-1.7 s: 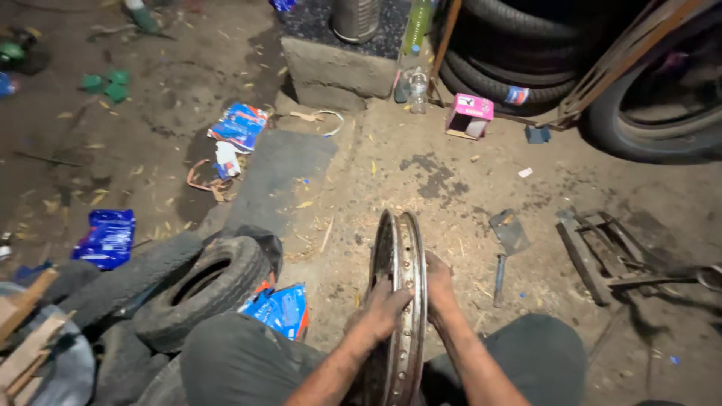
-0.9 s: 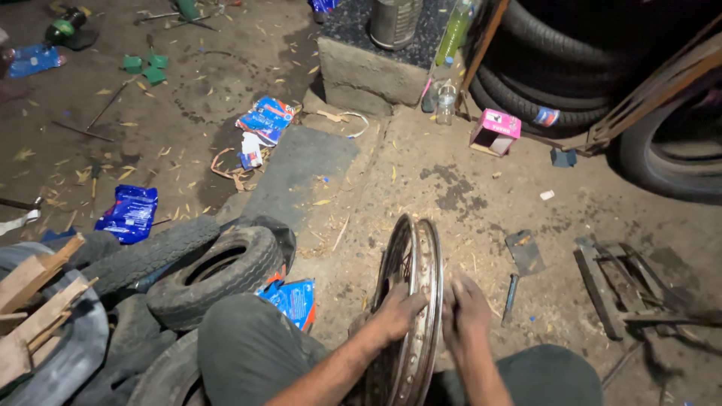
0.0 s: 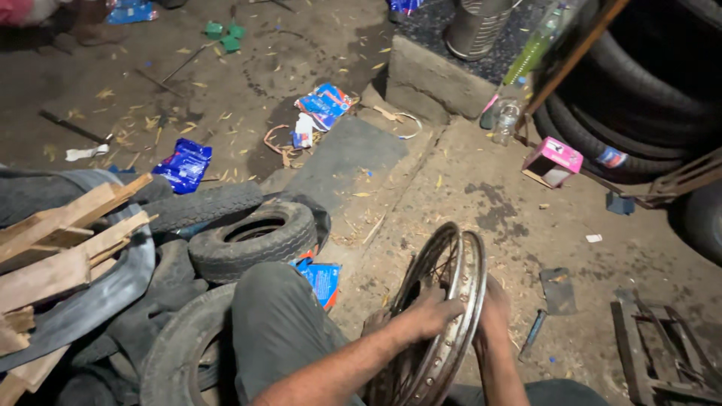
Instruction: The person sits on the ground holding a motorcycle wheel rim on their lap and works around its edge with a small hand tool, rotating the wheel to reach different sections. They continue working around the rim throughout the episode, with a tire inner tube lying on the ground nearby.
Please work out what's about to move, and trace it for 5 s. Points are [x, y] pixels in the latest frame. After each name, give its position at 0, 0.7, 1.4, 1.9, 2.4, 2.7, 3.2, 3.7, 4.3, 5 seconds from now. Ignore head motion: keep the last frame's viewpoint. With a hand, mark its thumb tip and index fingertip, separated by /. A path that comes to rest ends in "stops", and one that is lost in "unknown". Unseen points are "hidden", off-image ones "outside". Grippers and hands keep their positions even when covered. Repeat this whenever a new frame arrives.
spoked metal motorcycle wheel rim: [434, 321] [444, 303] [442, 270] [436, 315] [436, 318] [440, 301] [436, 308] [438, 308] [435, 309] [433, 316]
left hand: [461, 311]/[467, 306] [478, 301]/[473, 302] [481, 274]/[477, 277] [470, 309]/[474, 308] [463, 306]/[466, 302] [471, 305]/[474, 307] [474, 298]/[468, 298] [473, 301]/[465, 294] [467, 298]/[457, 283] [460, 300]/[468, 292]
right hand: [480, 285]/[471, 280] [487, 278]/[484, 272] [457, 249]/[457, 240] [476, 312]/[480, 297] [476, 286]/[473, 279] [482, 297]/[477, 291] [485, 306]/[477, 303] [489, 305]/[479, 297] [479, 307]/[482, 292] [480, 318]/[478, 316]

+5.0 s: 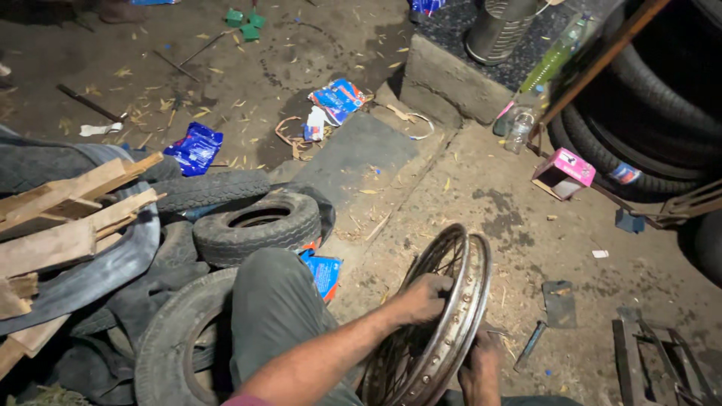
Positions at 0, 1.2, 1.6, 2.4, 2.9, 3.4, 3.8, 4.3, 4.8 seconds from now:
right hand: [477, 324]/[475, 322] [467, 321]/[460, 315] [467, 323]/[462, 314] [491, 330]/[479, 332] [492, 329]/[481, 325] [484, 325]/[474, 324] stops

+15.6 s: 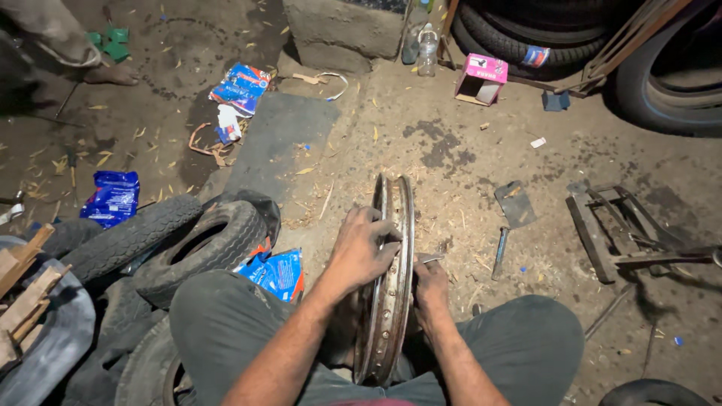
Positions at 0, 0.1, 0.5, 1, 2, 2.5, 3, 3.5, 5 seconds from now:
spoked metal motorcycle wheel rim: [386, 280] [386, 280] [386, 280] [385, 278] [396, 268] stops
small metal hand tool: [430, 257] [428, 258] [429, 257] [430, 258] [445, 255] [452, 253] hidden hidden [453, 255]
left hand: [399, 248]/[395, 235] [400, 246]/[390, 237] [398, 247]/[393, 233] [401, 249]/[391, 237] [418, 235]/[415, 224] [416, 240]/[415, 226] [422, 234]/[416, 217] [418, 237]/[414, 217] [417, 239]/[411, 220]
right hand: [414, 258]/[409, 260] [413, 258]/[408, 262] [415, 257]/[408, 259] [418, 262]/[411, 261] [437, 252]/[429, 248] [432, 254]/[425, 250] stops

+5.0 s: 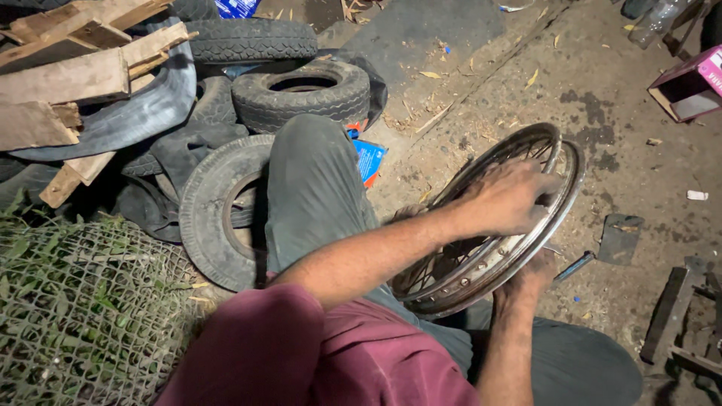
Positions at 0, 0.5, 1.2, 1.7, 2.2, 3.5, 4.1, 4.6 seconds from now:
spoked metal motorcycle wheel rim: [492, 223] [489, 226] [490, 220] [497, 220] [465, 200] [484, 235] stops
small metal hand tool: [552, 248] [520, 241] [512, 237] [503, 235] hidden [538, 242] [527, 252] [538, 243]
left hand: [544, 214]/[552, 192] [533, 217]/[532, 200] [539, 213]/[529, 201] [540, 209]/[534, 200] [576, 278]/[595, 280] [514, 231]/[508, 223] [518, 235]/[501, 214] [524, 231]/[527, 218]
right hand: [527, 233]/[528, 224] [510, 234]/[498, 237] [509, 230]/[500, 228] [504, 228]/[484, 231] [504, 237]/[485, 236] [526, 232]/[525, 233] [532, 245]/[523, 259] [568, 228]/[545, 234]

